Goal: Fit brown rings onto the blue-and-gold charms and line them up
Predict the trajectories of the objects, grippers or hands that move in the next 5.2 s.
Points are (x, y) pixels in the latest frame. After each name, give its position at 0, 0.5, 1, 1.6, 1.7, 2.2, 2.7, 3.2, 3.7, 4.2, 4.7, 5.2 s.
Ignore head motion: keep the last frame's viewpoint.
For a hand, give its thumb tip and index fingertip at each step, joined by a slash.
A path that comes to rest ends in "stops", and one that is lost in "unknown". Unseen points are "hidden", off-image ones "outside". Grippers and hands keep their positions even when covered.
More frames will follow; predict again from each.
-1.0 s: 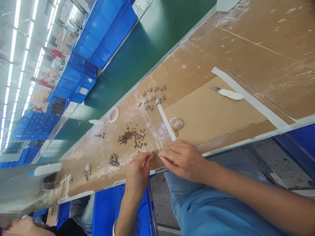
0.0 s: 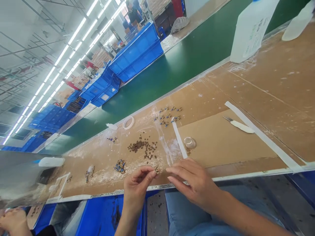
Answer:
blue-and-gold charm: (157, 171) (183, 108) (191, 107) stops
bunch of small brown rings: (149, 149) (149, 149) (149, 149) (149, 151) (150, 151) (150, 152) (151, 155) (152, 157) (153, 161) (151, 166) stops
left hand: (155, 170)/(155, 170) (183, 105)/(181, 107) (145, 138)/(148, 139) (146, 151)/(149, 153) (146, 152)/(149, 154) (145, 160)/(149, 159) (144, 161)/(147, 159) (144, 155)/(149, 152) (147, 173)/(151, 172) (141, 177)/(144, 173) (142, 178)/(146, 172) (140, 182)/(143, 175)
right hand: (171, 176)/(167, 174) (173, 172)/(167, 174) (172, 175)/(166, 177) (172, 177)/(167, 177) (172, 177)/(167, 177) (173, 177)/(167, 177) (165, 172)/(158, 171) (154, 153)/(148, 151) (161, 173)/(154, 167) (158, 179)/(151, 170) (157, 184)/(149, 174) (154, 184)/(145, 174)

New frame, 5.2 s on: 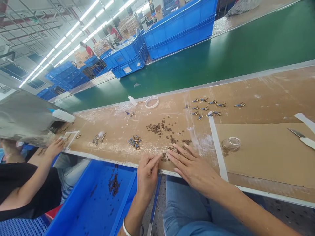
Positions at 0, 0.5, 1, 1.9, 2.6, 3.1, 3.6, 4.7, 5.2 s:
blue-and-gold charm: hidden hidden hidden hidden (139, 138) (185, 131) (225, 135) (227, 132) (164, 156)
bunch of small brown rings: (168, 151) (172, 147) (168, 149) (175, 146) stops
left hand: (157, 161)/(162, 156) (157, 164)/(162, 158) (149, 155)/(152, 151) (141, 134)/(140, 133) (143, 131)/(139, 134) (188, 131)/(181, 129) (229, 136)/(221, 136) (229, 136)/(222, 135) (166, 158)/(161, 157)
right hand: (174, 168)/(166, 156) (168, 169)/(162, 157) (177, 161)/(167, 155) (191, 166)/(183, 161) (195, 166)/(186, 162) (193, 164)/(188, 161) (191, 164)/(190, 165) (197, 163)/(194, 164) (191, 170)/(185, 169)

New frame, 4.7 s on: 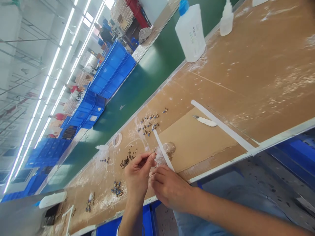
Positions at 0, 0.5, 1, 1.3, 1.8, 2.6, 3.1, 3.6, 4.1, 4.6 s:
blue-and-gold charm: (155, 152) (132, 197) (134, 203) (132, 204) (133, 202) (134, 201) (136, 196) (137, 194) (138, 193) (139, 191)
left hand: (154, 156)/(154, 156) (131, 199)/(131, 198) (133, 204)/(134, 202) (132, 205)/(132, 203) (132, 203)/(134, 202) (133, 202)/(135, 201) (136, 197)/(137, 195) (136, 195)/(138, 195) (137, 194)/(140, 195) (138, 192)/(141, 195)
right hand: (153, 188)/(153, 189) (151, 198)/(147, 200) (143, 209)/(145, 210) (142, 213)/(143, 209) (142, 202)/(144, 204) (143, 206)/(144, 208) (146, 205)/(146, 206) stops

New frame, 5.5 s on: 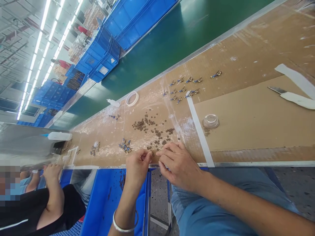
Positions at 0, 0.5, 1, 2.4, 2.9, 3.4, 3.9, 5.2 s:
blue-and-gold charm: (151, 153) (150, 153) (151, 161) (162, 189) (164, 184) (161, 175) (163, 178) (160, 180)
left hand: (151, 152)/(152, 157) (148, 153)/(153, 154) (149, 169)/(150, 163) (153, 216)/(165, 199) (153, 199)/(162, 191) (161, 184)/(161, 178) (162, 187)/(165, 186) (160, 184)/(158, 180)
right hand: (160, 160)/(160, 162) (161, 160)/(159, 162) (159, 159)/(153, 161) (167, 184)/(160, 187) (168, 181)/(162, 186) (166, 174)/(162, 177) (167, 177)/(163, 180) (167, 181)/(157, 183)

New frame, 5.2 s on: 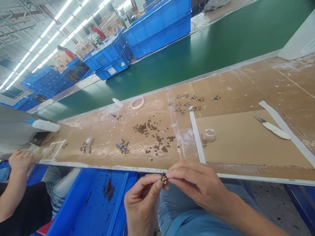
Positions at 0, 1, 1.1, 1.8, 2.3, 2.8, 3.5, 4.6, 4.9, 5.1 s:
blue-and-gold charm: (164, 178) (172, 181) (172, 181) (171, 180) (169, 179) (170, 179) (157, 173) (164, 102) stops
left hand: (163, 183)/(162, 179) (163, 196)/(168, 189) (163, 194)/(168, 189) (166, 190)/(171, 187) (165, 186)/(168, 185) (164, 193)/(169, 187) (157, 175)/(156, 171) (150, 99)/(151, 101) (122, 134)/(122, 136) (124, 145)/(126, 144)
right hand: (172, 179)/(163, 180) (173, 181)/(169, 182) (173, 180)/(169, 183) (172, 180)/(170, 183) (171, 176)/(168, 180) (172, 179)/(169, 181) (177, 172)/(171, 177) (177, 162)/(170, 164) (175, 166)/(168, 165) (174, 167)/(168, 166)

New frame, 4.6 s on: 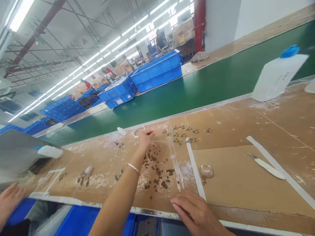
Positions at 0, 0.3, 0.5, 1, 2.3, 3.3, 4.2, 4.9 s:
blue-and-gold charm: hidden hidden hidden (134, 163) (204, 162) (149, 193) (152, 193) (154, 190)
left hand: (153, 130)/(154, 132) (125, 165)/(126, 167) (126, 177)/(129, 176) (135, 169)/(137, 164) (204, 164)/(201, 163) (150, 194)/(145, 193) (149, 194)/(148, 192) (153, 192)/(152, 191)
right hand: (179, 204)/(172, 206) (177, 209)/(169, 207) (176, 211)/(169, 208) (178, 207)/(172, 208) (179, 197)/(178, 201) (183, 203)/(178, 206) (164, 196)/(162, 199) (166, 197)/(162, 194)

